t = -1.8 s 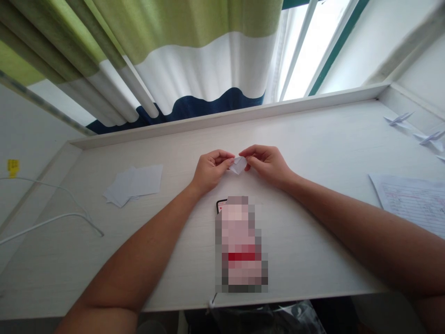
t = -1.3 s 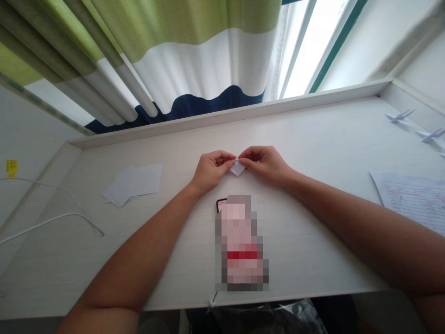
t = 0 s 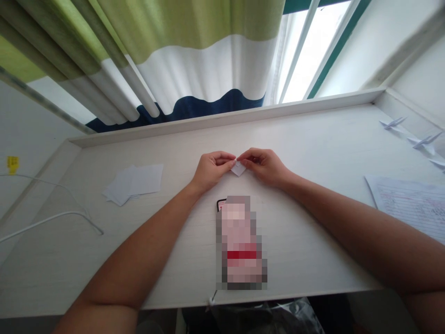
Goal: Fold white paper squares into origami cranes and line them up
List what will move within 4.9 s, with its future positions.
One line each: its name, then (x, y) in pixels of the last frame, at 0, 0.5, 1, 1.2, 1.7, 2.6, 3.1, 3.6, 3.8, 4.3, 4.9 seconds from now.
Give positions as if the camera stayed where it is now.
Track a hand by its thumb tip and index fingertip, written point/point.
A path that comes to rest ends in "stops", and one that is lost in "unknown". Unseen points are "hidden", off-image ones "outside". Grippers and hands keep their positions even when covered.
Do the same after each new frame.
left hand: (240, 163)/(236, 160) (240, 164)/(236, 161) (240, 171)/(238, 158) (241, 171)/(239, 158) (240, 159)/(234, 162) (237, 165)/(238, 163) (241, 161)/(237, 163) (242, 163)/(238, 164) (240, 163)/(239, 167) (237, 164)/(236, 171) (238, 163)/(235, 172)
right hand: (240, 161)/(236, 164) (241, 166)/(237, 165) (240, 157)/(243, 164) (240, 156)/(247, 164) (241, 155)/(245, 164) (240, 158)/(240, 161) (238, 163)/(241, 161) (238, 162)/(238, 166) (240, 164)/(240, 168) (240, 163)/(235, 161) (241, 159)/(237, 156)

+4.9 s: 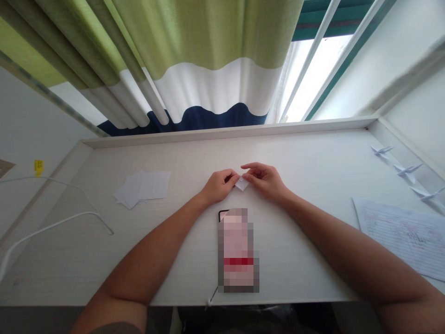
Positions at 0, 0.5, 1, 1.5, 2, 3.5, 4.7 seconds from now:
left hand: (240, 177)/(237, 184) (241, 178)/(237, 180) (236, 177)/(236, 170) (233, 180)/(237, 179) (233, 178)/(236, 175) (235, 179)/(238, 179) (232, 179)/(237, 175)
right hand: (243, 175)/(240, 170) (243, 173)/(241, 177) (247, 173)/(248, 176) (242, 183)/(240, 182) (241, 181)/(240, 184) (242, 182)/(243, 184) (245, 182)/(240, 180)

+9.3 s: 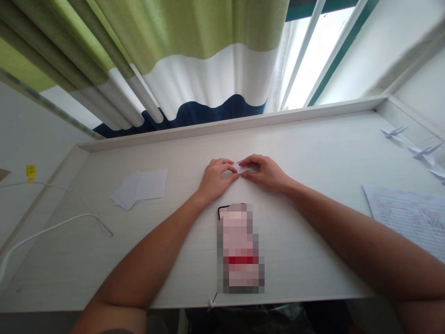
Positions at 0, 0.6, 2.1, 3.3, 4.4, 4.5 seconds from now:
left hand: (237, 174)/(236, 174) (237, 172)/(237, 174) (240, 174)/(240, 177) (237, 172)/(236, 167) (238, 174)/(239, 164) (238, 174)/(239, 164)
right hand: (243, 174)/(239, 168) (243, 174)/(239, 167) (243, 167)/(244, 172) (240, 165)/(246, 169) (242, 163)/(244, 165) (243, 162)/(243, 164)

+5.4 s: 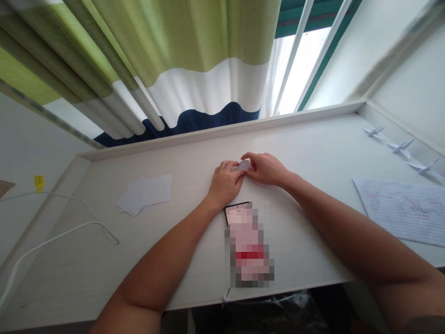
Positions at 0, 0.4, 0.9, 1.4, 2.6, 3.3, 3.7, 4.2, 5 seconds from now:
right hand: (248, 170)/(241, 162) (250, 167)/(246, 164) (249, 161)/(245, 157) (252, 169)/(249, 173) (249, 166)/(247, 163) (251, 170)/(246, 169) (247, 173)/(247, 175) (245, 172)/(250, 173) (250, 171)/(249, 166)

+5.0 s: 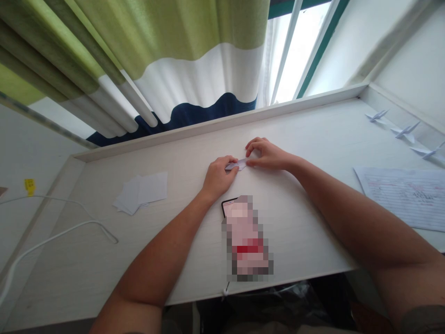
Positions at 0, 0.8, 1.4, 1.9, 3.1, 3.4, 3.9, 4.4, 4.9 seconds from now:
right hand: (247, 164)/(245, 159) (249, 159)/(246, 160) (248, 158)/(244, 160) (246, 160)/(243, 159) (246, 159)/(241, 160) (247, 157)/(242, 158) (253, 157)/(246, 154) (250, 166)/(242, 166) (248, 159)/(241, 161)

